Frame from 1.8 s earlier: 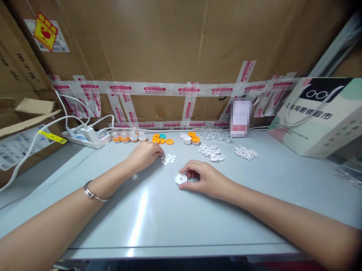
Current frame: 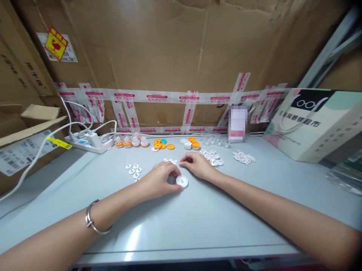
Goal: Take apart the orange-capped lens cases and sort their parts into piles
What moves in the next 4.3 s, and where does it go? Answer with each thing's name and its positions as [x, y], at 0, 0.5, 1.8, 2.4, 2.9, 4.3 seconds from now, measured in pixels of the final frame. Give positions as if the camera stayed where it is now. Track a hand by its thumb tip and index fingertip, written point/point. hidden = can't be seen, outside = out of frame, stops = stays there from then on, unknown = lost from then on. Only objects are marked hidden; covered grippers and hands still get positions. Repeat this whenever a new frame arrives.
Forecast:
white round case base: [182, 181] [182, 181] [185, 181] [185, 180] [180, 180] [184, 155]
left hand: [181, 187]/[181, 180] [182, 187]/[181, 180] [181, 179]/[176, 184] [179, 179]/[176, 183] [126, 149]/[126, 151] [158, 180]/[151, 182]
right hand: [180, 163]/[180, 164] [184, 158]/[180, 157] [187, 185]/[186, 183] [186, 184]/[186, 182] [184, 185]/[183, 182] [183, 161]/[182, 153]

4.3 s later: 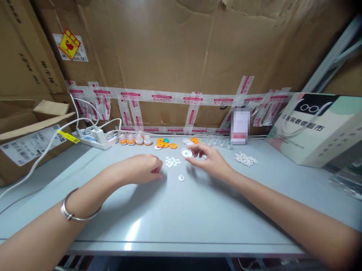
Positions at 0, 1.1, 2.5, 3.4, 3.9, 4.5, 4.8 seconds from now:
white round case base: [187, 153] [173, 142] stops
white gear disc with stem: [182, 178] hidden [136, 161] [136, 161] hidden hidden hidden
clear plastic case cup: [122, 136] [122, 136] hidden [123, 136] [171, 148] [188, 165] [188, 165]
orange case cap: [123, 142] [123, 142] hidden [124, 141] [176, 152] [181, 169] [182, 171]
left hand: [161, 175]/[154, 177] [181, 181]/[187, 186] [136, 157]/[137, 159] [126, 143]/[123, 133] [175, 154]/[173, 142] [187, 175]/[189, 159] [188, 179]/[187, 163]
right hand: [186, 158]/[185, 151] [172, 135]/[172, 134] [197, 153]/[194, 155] [195, 157]/[192, 158] [198, 156]/[195, 158] [187, 175]/[186, 163] [182, 176]/[186, 167]

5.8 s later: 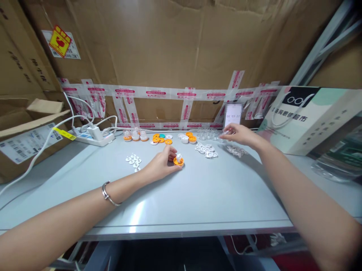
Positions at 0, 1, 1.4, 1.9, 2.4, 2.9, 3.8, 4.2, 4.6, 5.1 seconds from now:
white lens basket holder: [178, 158] [179, 158] [179, 157] [178, 156] [179, 155] [179, 158] [181, 151] [179, 154] stops
left hand: [182, 168]/[177, 155] [182, 168]/[180, 158] [183, 165]/[182, 159] [182, 167]/[182, 157] [182, 166]/[182, 151] [182, 168]/[182, 156] [182, 160]/[181, 151] [177, 155]/[180, 152] [179, 160]/[179, 154] [177, 159]/[180, 155]
right hand: [220, 137]/[224, 133] [211, 136]/[217, 133] [180, 162]/[180, 155] [178, 160]/[179, 156] [179, 158]/[178, 157] [180, 160]/[179, 159] [179, 154]/[183, 153] [180, 150]/[179, 154] [181, 153]/[176, 153] [180, 152]/[179, 154]

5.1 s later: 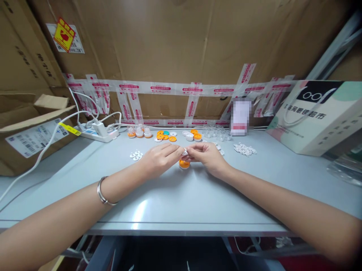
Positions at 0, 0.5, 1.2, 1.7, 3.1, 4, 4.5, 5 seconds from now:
white lens basket half: [186, 153] [216, 137] hidden hidden hidden hidden hidden hidden
right hand: [185, 150]/[183, 152] [215, 139]/[215, 139] [198, 144]/[197, 146] [188, 152]/[182, 146] [186, 158]/[179, 154] [186, 154]/[179, 155] [186, 156]/[179, 155] [189, 148]/[183, 152]

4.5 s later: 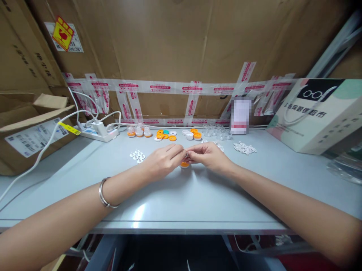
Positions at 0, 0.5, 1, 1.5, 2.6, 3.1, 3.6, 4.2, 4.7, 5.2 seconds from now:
orange case cap: [185, 163] [185, 163] [185, 163] [185, 163] [185, 163] [185, 163] [185, 163] [189, 161] [187, 162] [198, 134]
white lens basket holder: [187, 155] [186, 150] [187, 155] [186, 155] [179, 151] [242, 128] [249, 145] hidden hidden hidden
left hand: [183, 158]/[185, 156] [184, 154]/[187, 150] [186, 159]/[187, 157] [186, 158]/[188, 155] [184, 155]/[186, 144] [183, 154]/[184, 145] [180, 153]/[183, 152] [188, 170]/[182, 163] [186, 171]/[184, 167] [185, 171]/[184, 166]
right hand: [186, 154]/[179, 154] [189, 147]/[184, 151] [187, 154]/[181, 154] [185, 155]/[183, 156] [184, 151]/[182, 154] [238, 130]/[238, 132] [248, 142]/[257, 143] [182, 174]/[186, 163] [187, 170]/[186, 165] [199, 139]/[196, 136]

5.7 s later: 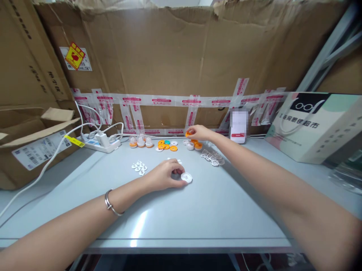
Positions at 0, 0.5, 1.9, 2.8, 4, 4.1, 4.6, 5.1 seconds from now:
orange case cap: [188, 135] [187, 140] [188, 143] stops
tiny white gear: hidden hidden [184, 176] [172, 160] hidden hidden hidden hidden
left hand: [187, 183]/[186, 177] [187, 183]/[186, 176] [186, 178]/[185, 178] [171, 160]/[172, 162] [188, 183]/[183, 178] stops
right hand: [188, 138]/[186, 134] [184, 144]/[186, 144] [188, 184]/[181, 176] [189, 184]/[182, 175] [189, 179]/[188, 179] [189, 181]/[188, 179] [189, 182]/[188, 179] [190, 184]/[190, 180]

